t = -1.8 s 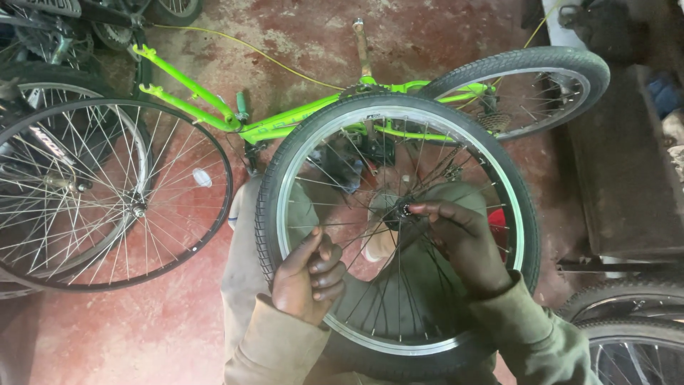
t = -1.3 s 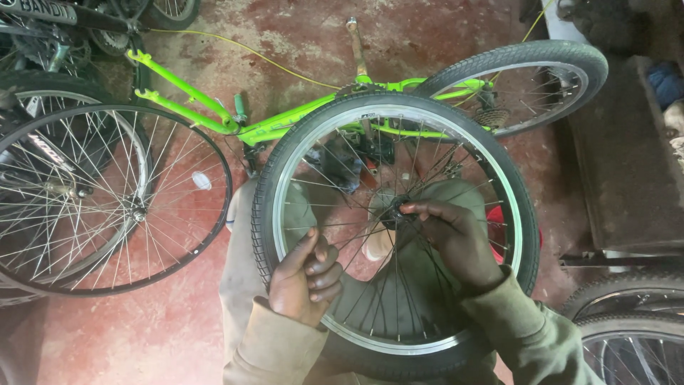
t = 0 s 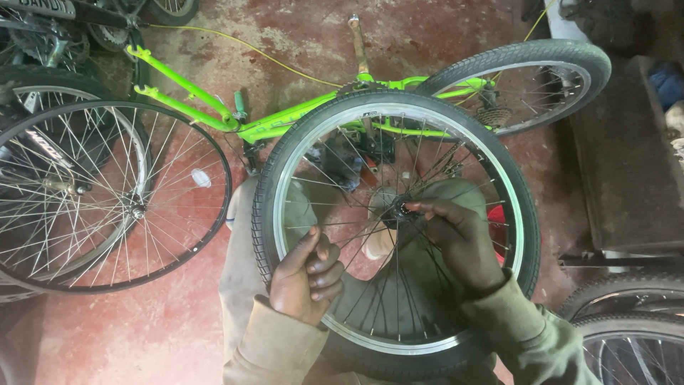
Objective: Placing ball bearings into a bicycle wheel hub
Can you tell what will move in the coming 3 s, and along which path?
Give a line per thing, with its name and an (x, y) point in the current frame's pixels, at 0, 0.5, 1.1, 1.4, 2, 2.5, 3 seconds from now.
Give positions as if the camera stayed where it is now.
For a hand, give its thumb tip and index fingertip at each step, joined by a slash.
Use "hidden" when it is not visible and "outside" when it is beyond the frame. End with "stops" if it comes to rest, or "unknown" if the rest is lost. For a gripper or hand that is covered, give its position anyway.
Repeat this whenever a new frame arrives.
right hand: (431, 230)/(410, 209) (427, 231)/(410, 212) (431, 234)/(410, 214) (425, 236)/(404, 216) (419, 239)/(406, 210) (413, 244)/(400, 216) (427, 243)/(412, 220)

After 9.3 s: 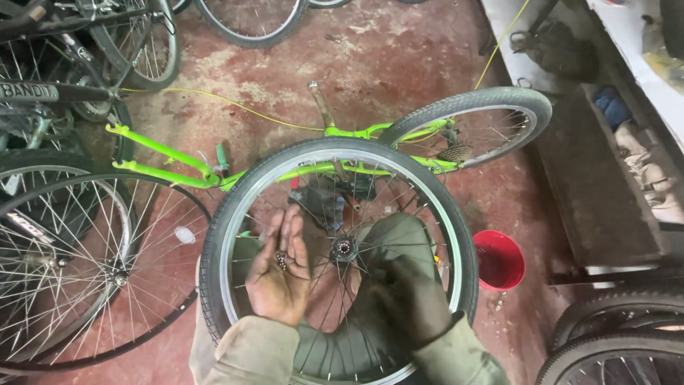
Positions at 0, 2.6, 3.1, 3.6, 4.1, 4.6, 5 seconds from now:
bicycle wheel with silver rim and black tire: (341, 259) hidden hidden (346, 274) (302, 298) (286, 314) (288, 316)
handful of small steel ball bearings: (281, 260) hidden hidden hidden (226, 329) (223, 335) (229, 332)
right hand: (379, 291)/(378, 265) (484, 254)/(496, 256) (496, 266)/(500, 268) (533, 257)/(527, 228) (339, 331)/(324, 286) (344, 311)/(311, 288) (330, 298)/(296, 296)

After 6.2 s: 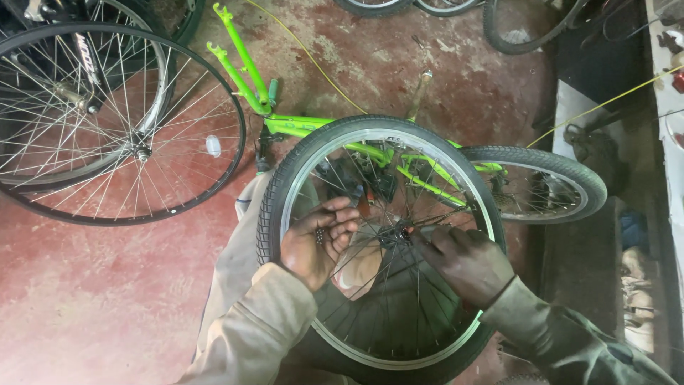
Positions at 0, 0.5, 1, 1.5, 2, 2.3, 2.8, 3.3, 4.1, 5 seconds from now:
bicycle wheel with silver rim and black tire: (384, 244) (387, 244) (389, 240) (393, 233) (394, 233) (396, 232) (393, 232) (392, 233) (394, 231) (417, 238)
handful of small steel ball bearings: (320, 235) (321, 235) (320, 234) (319, 229) (318, 229) (320, 227) (320, 227) (319, 227) (319, 227) (339, 228)
left hand: (330, 218)/(345, 202) (333, 220)/(345, 203) (330, 215)/(344, 200) (328, 210)/(341, 194) (325, 210)/(339, 192) (327, 210)/(340, 192) (327, 210)/(341, 192) (327, 209)/(340, 191) (326, 209)/(340, 191) (350, 213)/(363, 196)
right hand: (441, 244)/(418, 237) (421, 243)/(419, 236) (426, 244)/(416, 231) (427, 247)/(422, 236) (434, 236)/(410, 218) (431, 236)/(413, 221) (420, 242)/(409, 225) (412, 244)/(406, 226) (408, 249)/(410, 216) (427, 259)/(431, 231)

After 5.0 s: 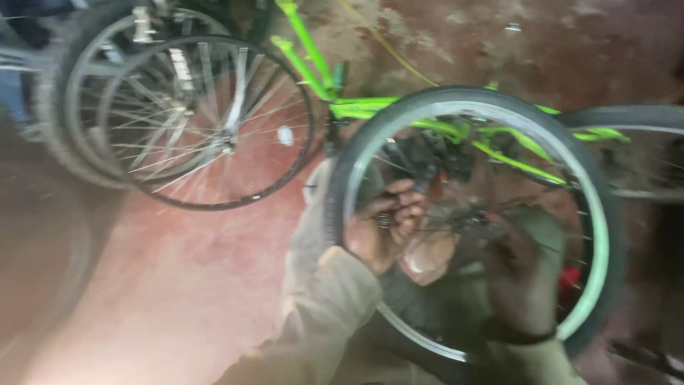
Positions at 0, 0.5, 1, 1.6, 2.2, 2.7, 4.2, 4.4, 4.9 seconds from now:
bicycle wheel with silver rim and black tire: (470, 227) (447, 220) (455, 217) (457, 218) stops
handful of small steel ball bearings: (383, 220) (365, 220) stops
left hand: (393, 204)/(406, 185) (371, 201)/(385, 183) stops
right hand: (484, 250)/(487, 218) (466, 241)/(464, 206) (471, 241)/(464, 208) (474, 236)/(472, 212) (485, 228)/(475, 202) (458, 244)/(469, 211) (482, 237)/(469, 206) (492, 225)/(468, 201) (489, 228)/(471, 202)

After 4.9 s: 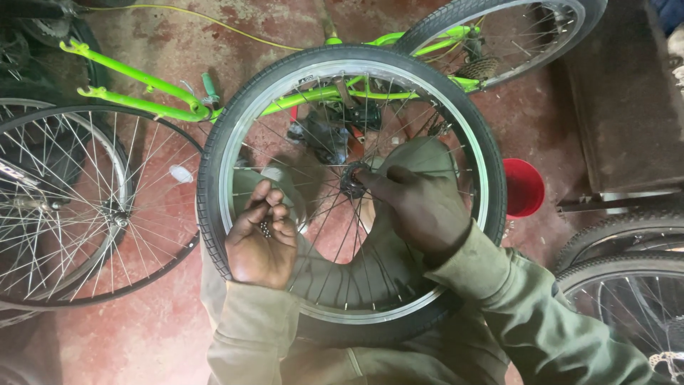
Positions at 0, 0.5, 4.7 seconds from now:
right hand: (382, 190)/(353, 173) (380, 200)/(365, 169) (535, 180)/(532, 181)

